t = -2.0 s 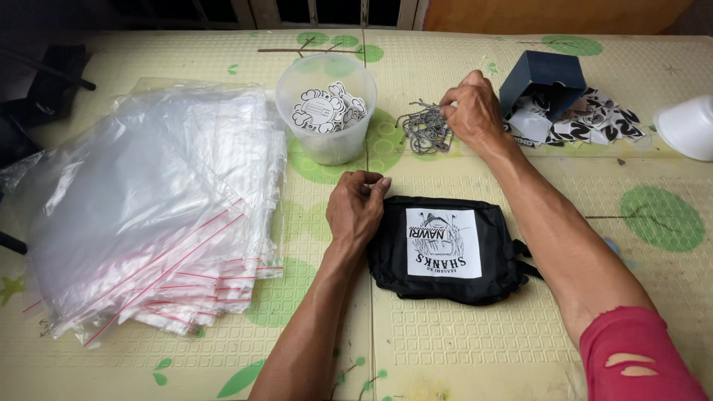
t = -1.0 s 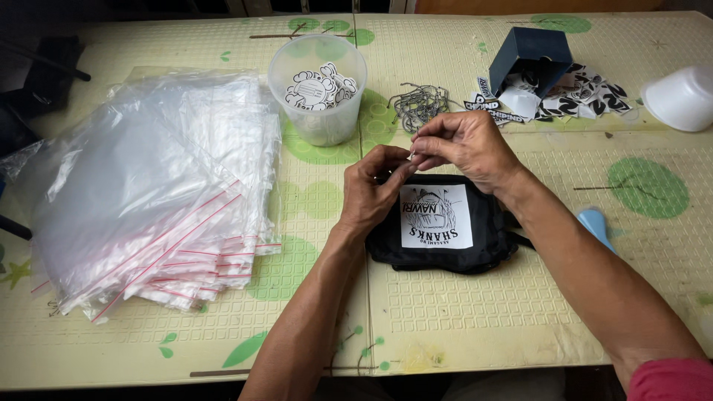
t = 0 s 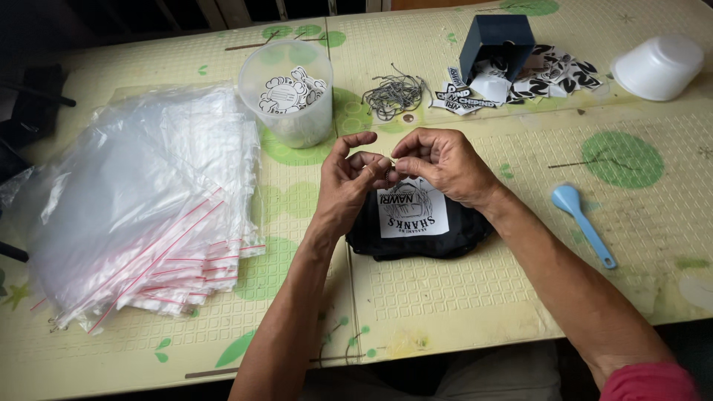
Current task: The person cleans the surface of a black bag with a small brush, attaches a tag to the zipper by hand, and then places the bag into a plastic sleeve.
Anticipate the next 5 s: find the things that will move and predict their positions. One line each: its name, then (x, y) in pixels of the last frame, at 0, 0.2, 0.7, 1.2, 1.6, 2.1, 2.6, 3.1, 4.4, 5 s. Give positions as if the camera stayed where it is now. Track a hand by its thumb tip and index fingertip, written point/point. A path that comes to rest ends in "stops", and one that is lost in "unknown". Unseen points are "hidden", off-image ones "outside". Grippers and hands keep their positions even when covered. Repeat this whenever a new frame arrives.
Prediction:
thin grey tag string: (393, 166) (408, 171) (431, 119) (411, 135) (416, 137) (429, 134) (441, 127) (448, 129) (497, 231) (490, 236)
left hand: (385, 160)/(374, 137) (402, 160)/(385, 132) (427, 103)/(408, 85) (417, 102)/(395, 95) (418, 101)/(396, 96) (424, 112)/(409, 96) (437, 118)/(420, 105) (444, 126)/(425, 103) (481, 248)/(486, 249) (480, 264)/(503, 236)
right hand: (392, 166)/(388, 155) (409, 163)/(405, 158) (431, 132)/(425, 136) (413, 137)/(412, 141) (413, 138)/(416, 142) (439, 140)/(435, 136) (445, 126)/(448, 123) (455, 128)/(454, 130) (504, 248)/(499, 247) (496, 252)/(496, 254)

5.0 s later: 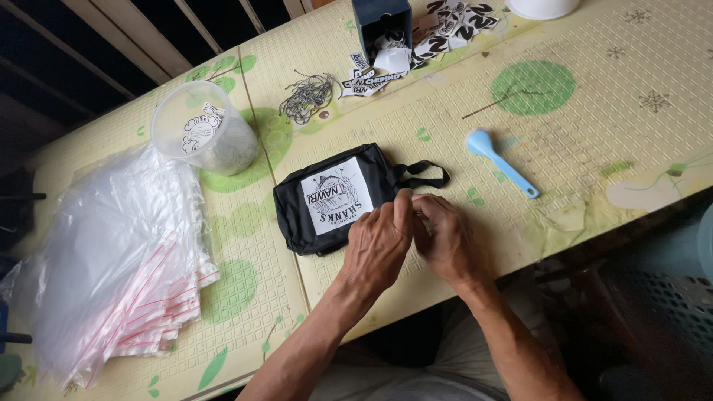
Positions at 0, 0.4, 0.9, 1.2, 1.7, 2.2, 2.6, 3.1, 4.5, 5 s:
left hand: (397, 232)/(407, 200) (388, 214)/(379, 185) (389, 214)/(384, 192) (389, 218)/(387, 190) (387, 216)/(390, 188) (388, 212)/(389, 191) (383, 210)/(383, 198) (379, 208)/(378, 200) (207, 101)/(205, 97) (218, 124)/(212, 115)
right hand: (411, 216)/(409, 219) (406, 214)/(405, 218) (399, 213)/(402, 217) (396, 213)/(400, 218) (393, 214)/(398, 219) (393, 215)/(398, 220) (399, 213)/(396, 210) (387, 216)/(388, 215) stops

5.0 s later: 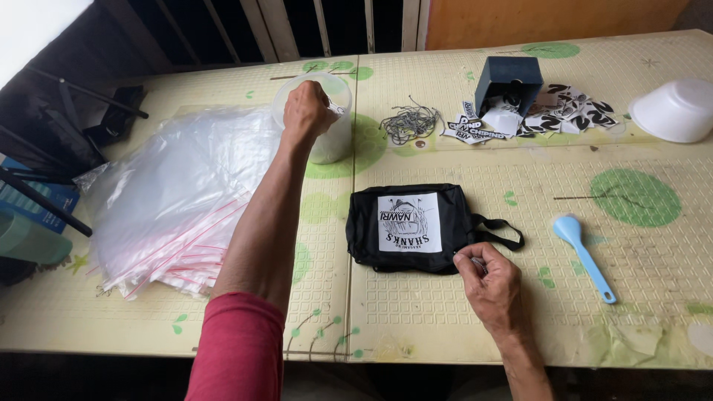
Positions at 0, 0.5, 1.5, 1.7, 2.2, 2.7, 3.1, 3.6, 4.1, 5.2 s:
thin grey tag string: (476, 262) (477, 262) (474, 253) (477, 254) (470, 256) (468, 253) (466, 251) (469, 259) (467, 259) (469, 253)
skull and crossbones tag: (333, 109) (388, 134) (452, 244) (455, 252) (453, 267) (453, 265) (454, 275) (452, 279) (454, 278) (451, 247)
left hand: (329, 116)/(327, 106) (374, 153)/(370, 128) (440, 251)/(455, 242) (448, 260)/(462, 251) (457, 257)/(460, 266) (455, 253)/(461, 238) (457, 257)/(462, 245) (459, 268)/(454, 256) (455, 265)/(451, 243) (445, 232)/(457, 232)
right hand: (458, 258)/(455, 260) (459, 258)/(458, 260) (463, 249)/(463, 250) (464, 248)/(463, 250) (470, 259)/(463, 253) (467, 256)/(463, 255) (470, 251)/(464, 250) (463, 256)/(460, 253) (465, 259)/(462, 257) (470, 253)/(470, 252)

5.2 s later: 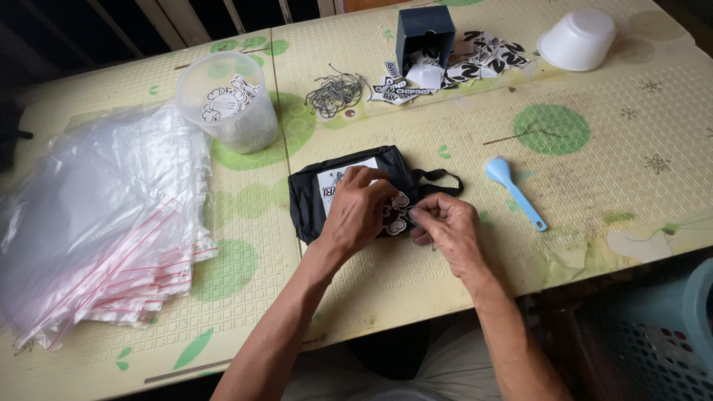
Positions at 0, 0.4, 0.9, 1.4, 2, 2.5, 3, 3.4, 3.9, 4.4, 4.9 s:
thin grey tag string: (410, 214) (412, 224) (405, 218) (403, 215) (400, 216) (403, 217) (397, 202) (400, 205) (420, 213) (420, 232) (427, 238)
skull and crossbones tag: (392, 212) (394, 207) (394, 213) (392, 212) (393, 215) (393, 216) (389, 218) (389, 216) (392, 201) (399, 199) (398, 197)
left hand: (383, 197)/(395, 196) (407, 216)/(399, 191) (398, 205)/(396, 197) (394, 204)/(396, 197) (391, 212)/(400, 194) (398, 215)/(398, 196) (394, 204)/(390, 194) (397, 205)/(391, 190) (402, 226)/(403, 206) (407, 224)/(410, 214) (406, 223)/(407, 210)
right hand: (411, 213)/(412, 213) (414, 228)/(419, 218) (413, 221)/(411, 213) (407, 219)/(410, 223) (411, 220)/(413, 226) (409, 220)/(412, 224) (401, 196)/(403, 190) (396, 208)/(397, 204) (432, 204)/(420, 202) (429, 240)/(420, 239) (427, 238)/(427, 215)

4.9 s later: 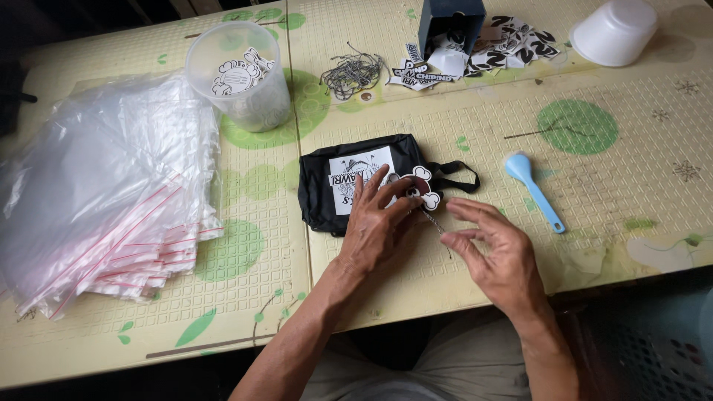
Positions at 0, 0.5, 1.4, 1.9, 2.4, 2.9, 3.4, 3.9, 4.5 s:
black zip pouch with white label: (363, 184) (363, 184) (363, 184) (363, 184) (363, 184) (363, 184) (363, 184) (365, 185) (424, 167)
thin grey tag string: (439, 231) (439, 231) (439, 231) (439, 231) (439, 231) (439, 231) (439, 231) (439, 231) (470, 239)
skull and crossbones tag: (413, 188) (413, 193) (413, 193) (413, 193) (413, 193) (413, 193) (413, 193) (413, 193) (473, 195)
clear plastic zip sleeve: hidden hidden outside (261, 180) (283, 211) (277, 216) (220, 193) (209, 203) (269, 197)
left hand: (420, 216)/(421, 203) (219, 176)/(206, 162) outside (251, 308)/(237, 277) (253, 290)/(261, 265) (245, 274)/(258, 258) (118, 200)/(80, 188) (203, 218)/(164, 207) (307, 189)/(310, 194)
right hand: (443, 234)/(444, 210) (441, 204)/(444, 189) (447, 207)/(450, 194) (451, 202)/(453, 192) (273, 336)/(269, 310) (297, 329)/(279, 324) (386, 236)/(391, 222) (407, 163)/(419, 164) (483, 169)/(489, 165)

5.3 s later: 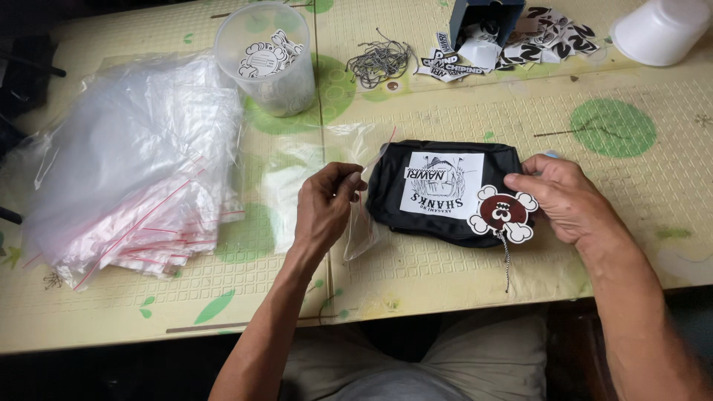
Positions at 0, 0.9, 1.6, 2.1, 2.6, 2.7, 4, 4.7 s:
black zip pouch with white label: (442, 190) (410, 191) (340, 171) (298, 176) (334, 176) (382, 181) (356, 184) (361, 185)
thin grey tag string: (507, 263) (470, 260) (393, 236) (372, 233) hidden hidden (431, 236) (433, 236)
skull and crossbones tag: (502, 214) (461, 214) (384, 193) (376, 195) (365, 199) (414, 201) stops
clear plastic zip sleeve: (314, 189) (306, 189) (296, 189) (280, 188) (323, 186) (366, 187) (389, 194) (389, 194)
left hand: (356, 176)/(363, 174) (368, 171)/(351, 172) (344, 185)/(348, 176) (360, 180)/(361, 159) (423, 193)/(425, 171) (477, 204)/(477, 174) (284, 249)/(263, 230) (287, 131)/(280, 125)
right hand: (506, 182)/(511, 177) (465, 181)/(470, 180) (393, 157)/(404, 156) (358, 134)/(361, 169) (404, 157)/(407, 166) (458, 160)/(456, 166) (467, 163)/(467, 152) (474, 130)/(477, 135)

